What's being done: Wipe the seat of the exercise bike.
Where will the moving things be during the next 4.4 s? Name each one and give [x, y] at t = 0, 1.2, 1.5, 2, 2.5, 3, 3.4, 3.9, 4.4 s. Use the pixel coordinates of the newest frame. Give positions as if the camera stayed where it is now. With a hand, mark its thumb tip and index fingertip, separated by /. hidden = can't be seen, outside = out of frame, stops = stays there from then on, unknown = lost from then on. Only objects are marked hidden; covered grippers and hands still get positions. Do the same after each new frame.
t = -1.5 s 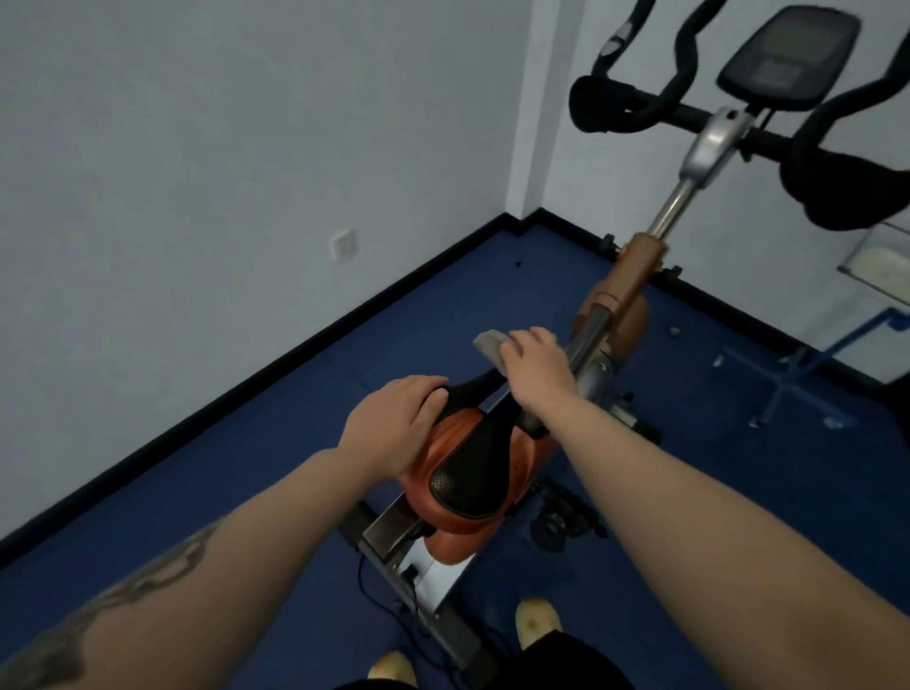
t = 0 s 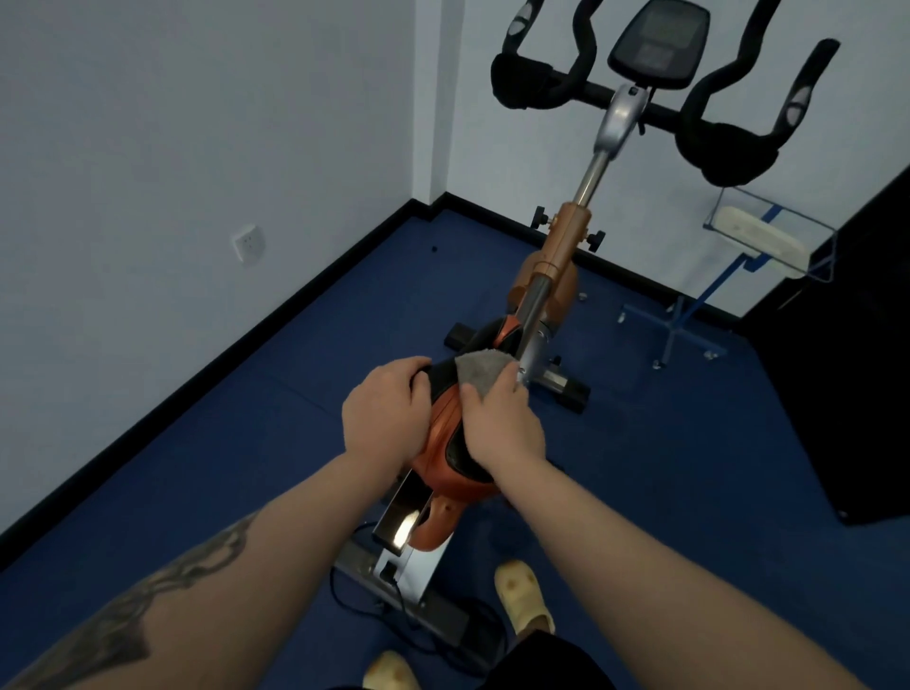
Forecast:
gray cleaning cloth: [485, 371] [479, 406] [493, 398] [482, 422] [498, 320] [460, 337] [432, 367] [359, 418] [395, 469]
left hand: [415, 368]/[426, 356] [416, 369]/[426, 355] [415, 369]/[427, 355] [413, 369]/[426, 355] [409, 372]/[420, 357] [388, 394]/[367, 387] [486, 417]/[371, 427] [506, 438]/[430, 443] [509, 437]/[442, 427]
right hand: [472, 380]/[516, 355] [451, 406]/[511, 373] [482, 389]/[499, 383] [460, 416]/[503, 392] [498, 311]/[508, 314] [463, 309]/[464, 326] [430, 353]/[411, 348] [343, 410]/[348, 424] [396, 491]/[385, 481]

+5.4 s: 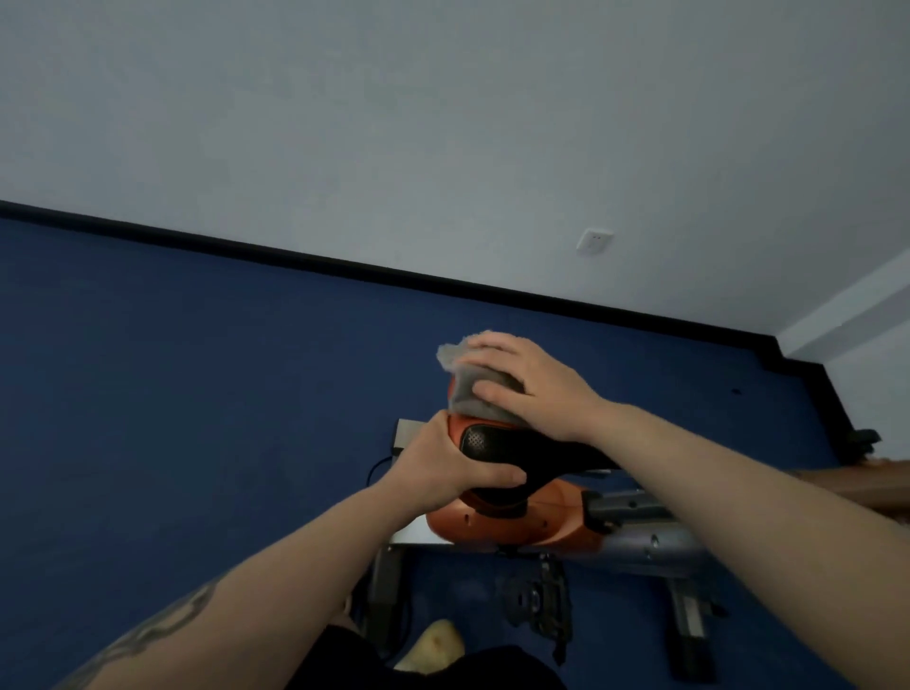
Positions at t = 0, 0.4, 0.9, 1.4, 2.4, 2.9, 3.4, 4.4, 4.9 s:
gray cleaning cloth: [479, 384] [448, 398] [461, 367] [463, 345] [530, 371] [616, 409] [540, 445] [547, 437] [547, 440]
left hand: [517, 484]/[505, 433] [524, 479]/[501, 414] [525, 481]/[501, 425] [521, 483]/[497, 426] [493, 363]/[511, 350] [548, 366]/[564, 380] stops
right hand: [471, 381]/[456, 360] [435, 403]/[438, 397] [443, 350]/[454, 364] [470, 331]/[470, 349] [531, 359]/[533, 365] [615, 405]/[660, 409] [526, 430]/[583, 465] [532, 412]/[582, 456] [542, 421]/[589, 460]

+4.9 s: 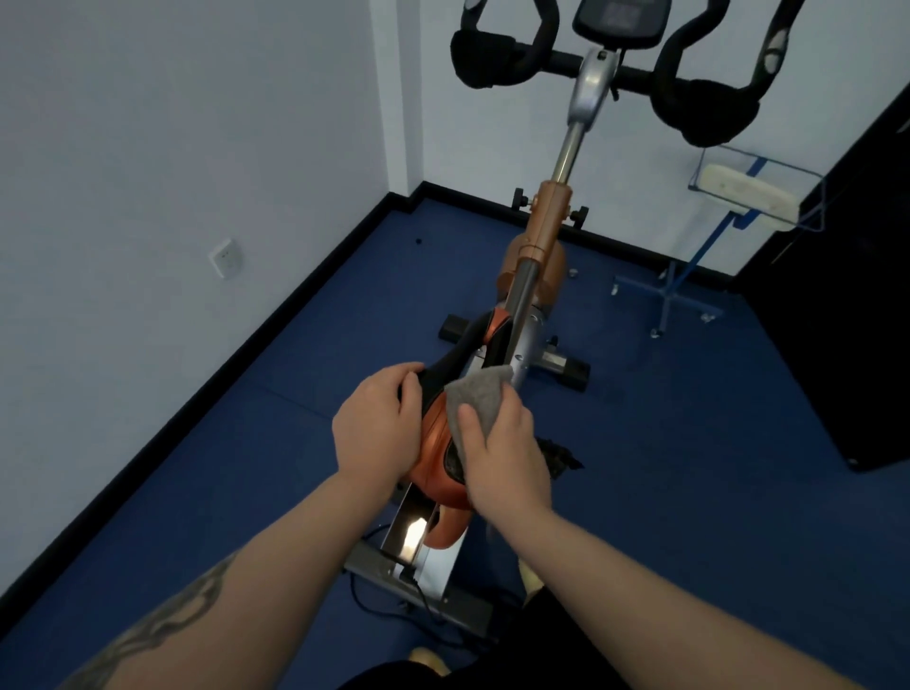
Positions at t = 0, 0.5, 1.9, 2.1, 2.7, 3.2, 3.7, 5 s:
gray cleaning cloth: [476, 403] [484, 359] [434, 348] [435, 386] [370, 463] [403, 486] [381, 489] [396, 399]
left hand: [405, 372]/[420, 363] [404, 372]/[419, 363] [355, 401]/[369, 391] [360, 410]/[358, 398] [496, 436]/[433, 454] [501, 442]/[470, 449] [496, 445]/[475, 447] [482, 465]/[372, 413]
right hand: [465, 399]/[501, 376] [478, 357]/[513, 350] [445, 322]/[455, 341] [440, 383]/[413, 372] [364, 463]/[346, 465] [415, 489]/[385, 489] [362, 499]/[385, 468] [392, 393]/[380, 380]

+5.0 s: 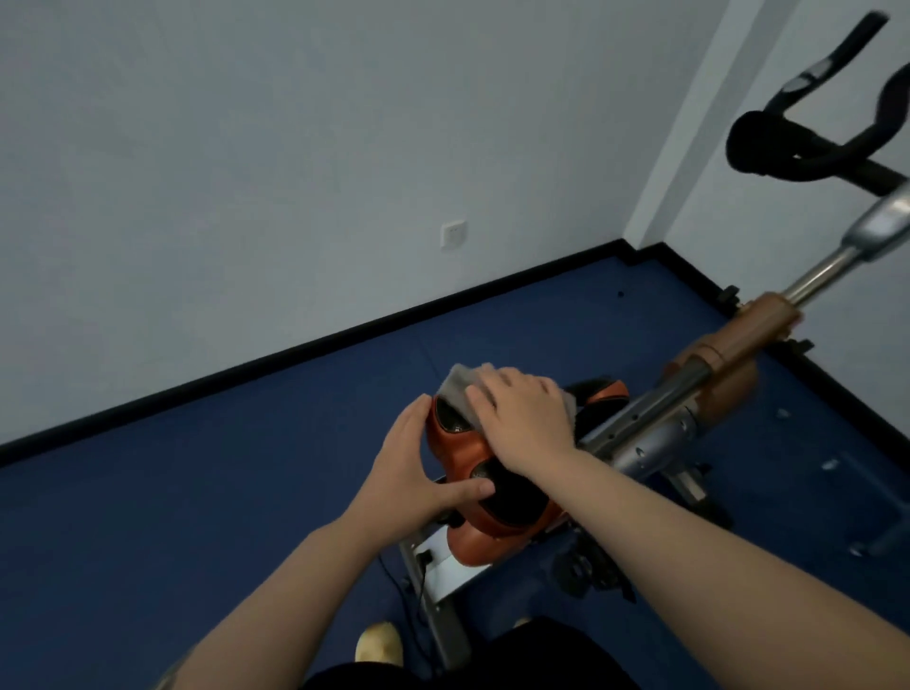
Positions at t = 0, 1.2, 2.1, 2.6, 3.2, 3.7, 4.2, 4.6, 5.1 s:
gray cleaning cloth: [476, 396] [558, 403] [514, 456] [538, 426] [529, 443] [544, 441] [528, 441] [528, 435] [555, 426]
left hand: [496, 487]/[447, 390] [502, 381]/[521, 383] [497, 380]/[515, 380] stops
right hand: [474, 387]/[476, 374] [538, 406]/[591, 385] [494, 450]/[565, 444] [523, 419]/[566, 405] [519, 436]/[570, 423] [548, 437]/[589, 436] [516, 439]/[567, 423] [525, 432]/[576, 411] [558, 421]/[610, 414]

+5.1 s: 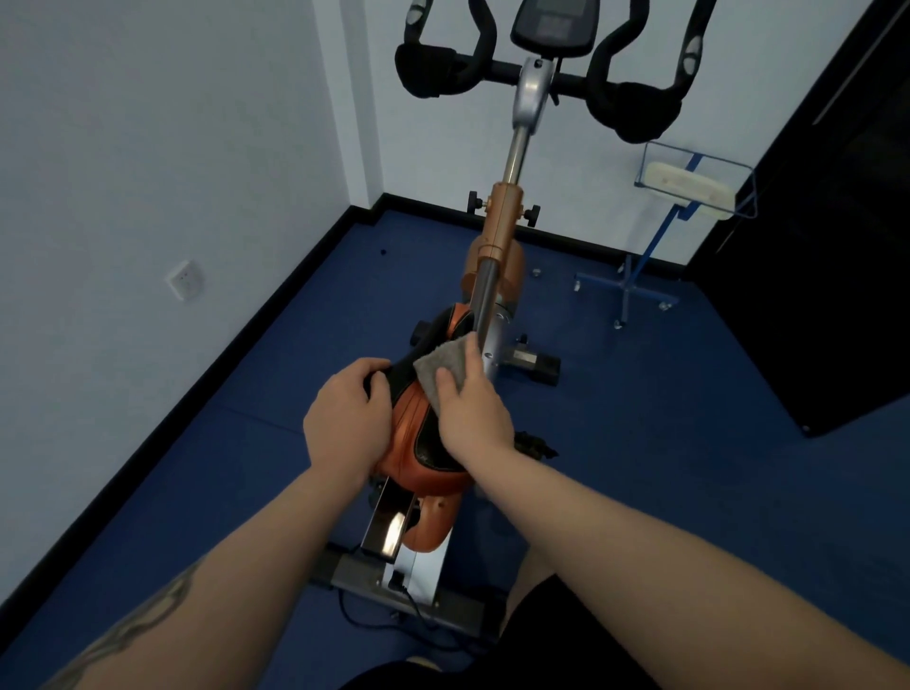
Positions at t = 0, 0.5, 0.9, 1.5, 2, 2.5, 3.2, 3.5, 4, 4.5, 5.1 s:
gray cleaning cloth: [445, 370] [440, 391] [439, 393] [441, 380] [434, 397] [445, 373] [438, 374] [453, 325] [430, 325] [418, 353] [378, 420]
left hand: [372, 371]/[386, 361] [373, 371]/[387, 361] [373, 371]/[389, 361] [372, 373]/[388, 362] [371, 372]/[387, 361] [372, 372]/[388, 361] [372, 372]/[388, 361] [371, 371]/[387, 361] [342, 379]/[359, 381] [415, 405]/[339, 405] [463, 413]/[331, 466]
right hand: [447, 363]/[475, 330] [429, 393]/[466, 364] [432, 394]/[467, 360] [434, 383]/[468, 360] [429, 400]/[473, 368] [440, 372]/[470, 359] [433, 378]/[470, 356] [450, 320]/[478, 311] [435, 307]/[432, 319] [399, 340]/[401, 344] [368, 416]/[322, 423]

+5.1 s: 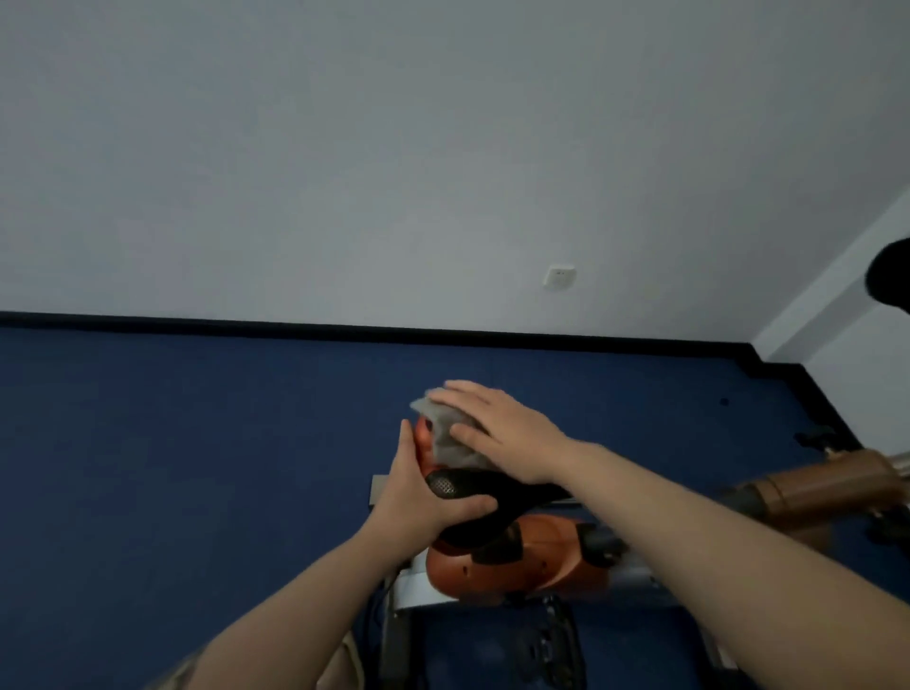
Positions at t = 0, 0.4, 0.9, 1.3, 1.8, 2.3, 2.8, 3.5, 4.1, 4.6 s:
gray cleaning cloth: [455, 431] [435, 425] [439, 413] [432, 407] [444, 398] [482, 412] [489, 424] [521, 435] [601, 447] [548, 476]
left hand: [494, 507]/[411, 416] [489, 507]/[436, 424] [495, 501]/[438, 451] [494, 504]/[453, 466] [493, 507]/[404, 415] [490, 503]/[435, 395] [446, 403]/[459, 404] [490, 393]/[500, 415] [496, 395]/[489, 418] [488, 391]/[495, 415]
right hand: [451, 419]/[435, 391] [429, 426]/[417, 401] [425, 399]/[426, 399] [407, 389]/[411, 405] [443, 378]/[453, 393] [479, 391]/[479, 388] [479, 397]/[483, 392] [531, 413]/[536, 433] [605, 446]/[622, 459] [552, 464]/[585, 498]

